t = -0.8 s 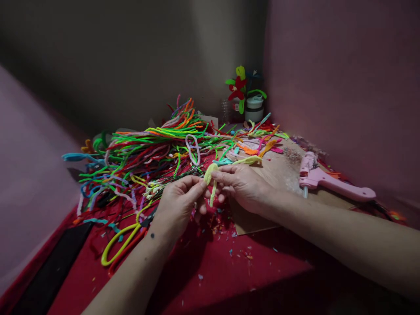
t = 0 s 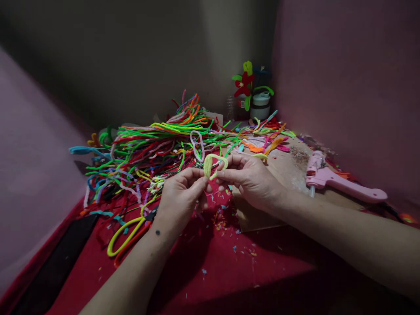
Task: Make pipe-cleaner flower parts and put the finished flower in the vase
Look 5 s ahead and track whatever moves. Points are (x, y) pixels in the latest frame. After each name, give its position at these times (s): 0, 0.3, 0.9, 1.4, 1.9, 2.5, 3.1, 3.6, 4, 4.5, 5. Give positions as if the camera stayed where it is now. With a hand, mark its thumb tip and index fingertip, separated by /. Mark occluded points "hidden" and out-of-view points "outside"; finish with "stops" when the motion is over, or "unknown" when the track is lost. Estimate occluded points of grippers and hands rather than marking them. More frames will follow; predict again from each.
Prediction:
pale yellow pipe-cleaner petal: (211, 165) (212, 168) (210, 172) (210, 170) (221, 174) (223, 177) (217, 179) (216, 179) (213, 192) (213, 194) (211, 188)
left hand: (212, 177)/(210, 180) (216, 181)/(213, 182) (213, 184)/(213, 180) (215, 182)/(215, 176) (221, 186)/(222, 186) (225, 188)/(222, 189) (219, 196)/(214, 204) (221, 186)/(218, 180) (213, 181)/(211, 185) stops
right hand: (217, 175)/(222, 173) (219, 174)/(220, 175) (218, 181)/(217, 189) (216, 175)/(218, 188) (212, 171)/(219, 181) (216, 167)/(224, 179) (212, 179)/(220, 188) (212, 179)/(220, 185) (208, 194)/(217, 204) (206, 199)/(221, 207) (206, 194)/(219, 202)

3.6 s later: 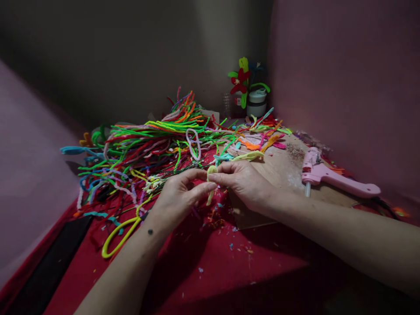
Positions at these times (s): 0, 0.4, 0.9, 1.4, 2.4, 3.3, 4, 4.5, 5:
pale yellow pipe-cleaner petal: (212, 178) (209, 191) (208, 192) (206, 186) (207, 182) (207, 191) (214, 172) (215, 169) (218, 165)
left hand: (217, 184)/(213, 178) (208, 179)/(207, 183) (208, 180)/(207, 183) (210, 180)/(208, 185) (207, 182)/(206, 191) (207, 178)/(204, 187) (215, 183)/(211, 191) (199, 172)/(198, 183) (226, 186)/(217, 196)
right hand: (208, 177)/(215, 184) (203, 193)/(213, 202) (201, 198)/(216, 205) (201, 192)/(215, 201) (215, 186)/(214, 191) (203, 200)/(216, 202) (209, 180)/(219, 188) (209, 174)/(218, 182) (213, 171)/(219, 177)

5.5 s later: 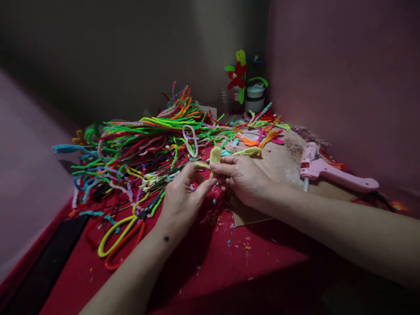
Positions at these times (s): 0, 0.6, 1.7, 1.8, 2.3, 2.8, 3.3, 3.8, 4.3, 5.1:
pale yellow pipe-cleaner petal: (215, 158) (216, 161) (213, 169) (214, 170) (211, 168) (212, 167) (212, 164) (207, 153) (241, 134) (240, 148)
left hand: (217, 181)/(213, 171) (211, 178)/(213, 173) (208, 186)/(208, 193) (210, 187)/(209, 191) (214, 180)/(214, 194) (210, 183)/(214, 192) (221, 184)/(220, 195) (200, 170)/(199, 179) (230, 146)/(229, 153) (181, 150)/(183, 141)
right hand: (209, 166)/(213, 170) (211, 170)/(219, 176) (213, 179)/(219, 184) (214, 181)/(221, 183) (212, 179)/(213, 184) (206, 175)/(214, 180) (205, 168)/(213, 173) (222, 149)/(219, 162) (200, 224)/(217, 223) (203, 219)/(221, 225)

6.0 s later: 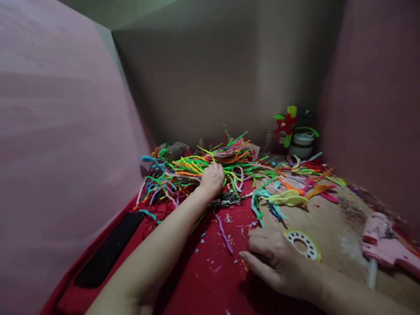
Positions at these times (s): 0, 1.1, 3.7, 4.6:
left hand: (218, 171)/(219, 167) (220, 181)/(224, 170) (198, 174)/(198, 176) (181, 155)/(176, 159)

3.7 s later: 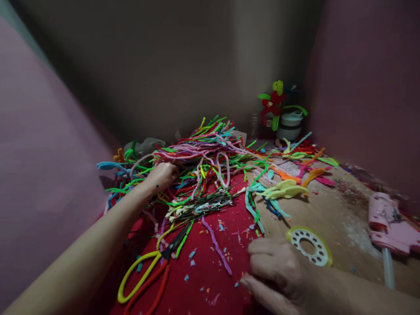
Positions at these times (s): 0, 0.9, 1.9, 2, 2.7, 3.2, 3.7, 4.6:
long bright yellow pipe cleaner: hidden (174, 167) (169, 179) (168, 179) (166, 183) (166, 182) (169, 181) (200, 156)
bunch of multicolored pipe cleaners: (196, 151) (188, 157) stops
left hand: (178, 176)/(180, 178) (148, 158)/(141, 164) (155, 189)/(152, 188) (155, 189)/(153, 189) (124, 196)/(125, 201) (123, 190)/(125, 195) (129, 185)/(133, 188) (185, 176)/(187, 173)
right hand: (245, 277)/(263, 297) (248, 275)/(275, 293) (190, 182)/(186, 179) (185, 177)/(181, 173) (193, 172)/(190, 174) (192, 171)/(190, 173) (193, 169)/(187, 169) (188, 165)/(187, 167)

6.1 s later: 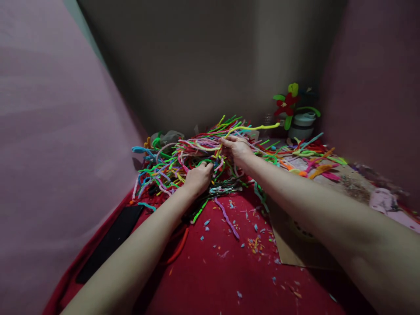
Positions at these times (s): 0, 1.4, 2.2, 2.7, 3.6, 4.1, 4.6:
long bright yellow pipe cleaner: (235, 130) (231, 128) (251, 129) (262, 179) (258, 175) (238, 171) (255, 172)
left hand: (212, 172)/(213, 169) (214, 159)/(214, 160) (223, 158)/(218, 155) (244, 194)/(242, 201) (238, 193)/(234, 195) (216, 164)/(215, 158) (241, 176)/(235, 175)

